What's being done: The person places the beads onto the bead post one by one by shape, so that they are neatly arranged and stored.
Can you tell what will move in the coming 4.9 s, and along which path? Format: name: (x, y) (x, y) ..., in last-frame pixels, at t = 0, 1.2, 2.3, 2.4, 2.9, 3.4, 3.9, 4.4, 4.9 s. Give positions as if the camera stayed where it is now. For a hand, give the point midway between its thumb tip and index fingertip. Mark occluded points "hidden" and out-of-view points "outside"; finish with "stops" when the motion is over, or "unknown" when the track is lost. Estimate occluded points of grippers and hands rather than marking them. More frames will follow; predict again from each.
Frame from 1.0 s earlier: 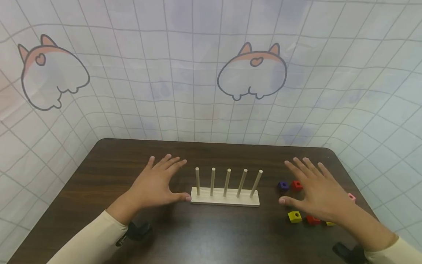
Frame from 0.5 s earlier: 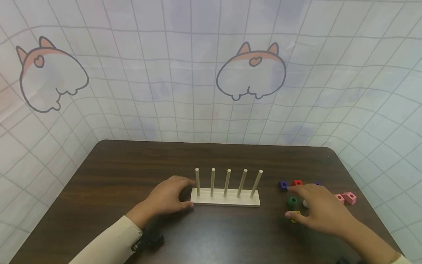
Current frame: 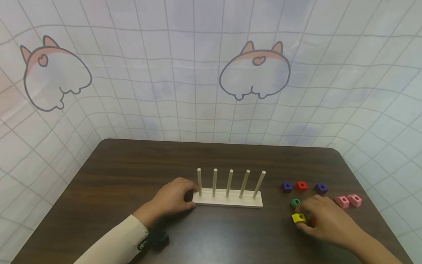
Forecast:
yellow wooden block bead: (299, 218) (282, 186) (264, 164) (261, 164) (247, 163) (236, 163) (223, 163) (210, 164) (200, 165)
right hand: (293, 217) (280, 185) (261, 163) (259, 163) (246, 162) (236, 162) (222, 163) (210, 163) (201, 164)

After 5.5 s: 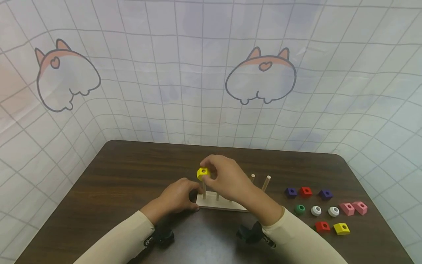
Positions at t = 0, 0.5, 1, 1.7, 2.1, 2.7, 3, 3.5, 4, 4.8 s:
yellow wooden block bead: (203, 173) (204, 180) (204, 187) (204, 195) stops
red wooden block bead: (322, 227) (322, 227) (322, 227) (322, 227) (322, 227) (322, 227) (322, 227) (322, 227) (320, 225) (301, 209)
right hand: (202, 171) (205, 169) (214, 172) (213, 181) (217, 192) (251, 211) (275, 210) (305, 216) (313, 223) (297, 209)

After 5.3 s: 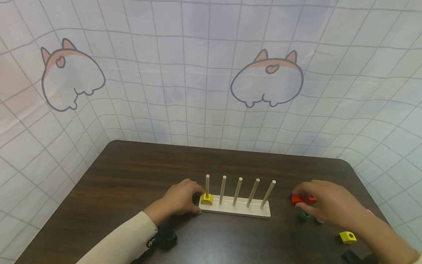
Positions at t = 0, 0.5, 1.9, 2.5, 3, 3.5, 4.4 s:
red wooden block bead: (297, 199) (290, 187) (253, 169) (237, 171) (228, 169) (218, 171) (208, 174)
right hand: (293, 201) (287, 190) (251, 172) (235, 172) (227, 172) (216, 173) (204, 176)

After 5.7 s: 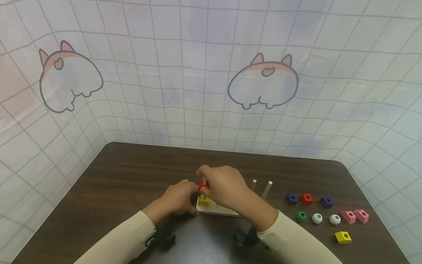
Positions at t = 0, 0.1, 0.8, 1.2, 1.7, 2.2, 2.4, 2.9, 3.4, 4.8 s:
red wooden block bead: (202, 186) (201, 186) (204, 190) (204, 195) stops
yellow wooden block bead: (343, 237) (343, 237) (343, 237) (343, 237) (343, 237) (343, 237) (343, 237) (343, 237) (343, 237) (307, 199)
right hand: (201, 180) (201, 177) (212, 173) (215, 178) (215, 192) (247, 206) (262, 207) (306, 211) (336, 229) (305, 200)

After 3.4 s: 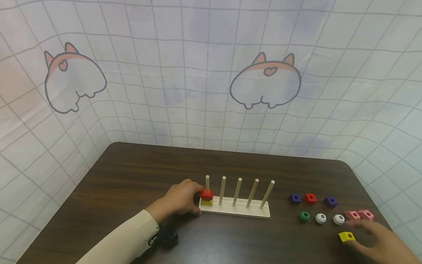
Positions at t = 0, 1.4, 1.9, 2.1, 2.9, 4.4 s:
yellow wooden block bead: (347, 237) (309, 199) (288, 186) (283, 180) (255, 170) (212, 170)
right hand: (339, 229) (307, 200) (287, 186) (282, 182) (256, 171) (214, 170)

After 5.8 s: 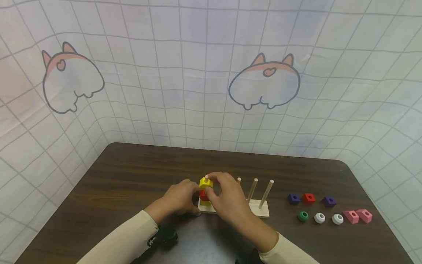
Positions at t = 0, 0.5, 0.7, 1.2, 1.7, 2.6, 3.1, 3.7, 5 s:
green round bead: (303, 216) (303, 216) (303, 216) (303, 216) (303, 216) (302, 216) (296, 206) (290, 182) (246, 172)
right hand: (207, 180) (215, 177) (214, 180) (229, 205) (284, 209) (297, 213) (293, 206) (286, 184) (244, 173)

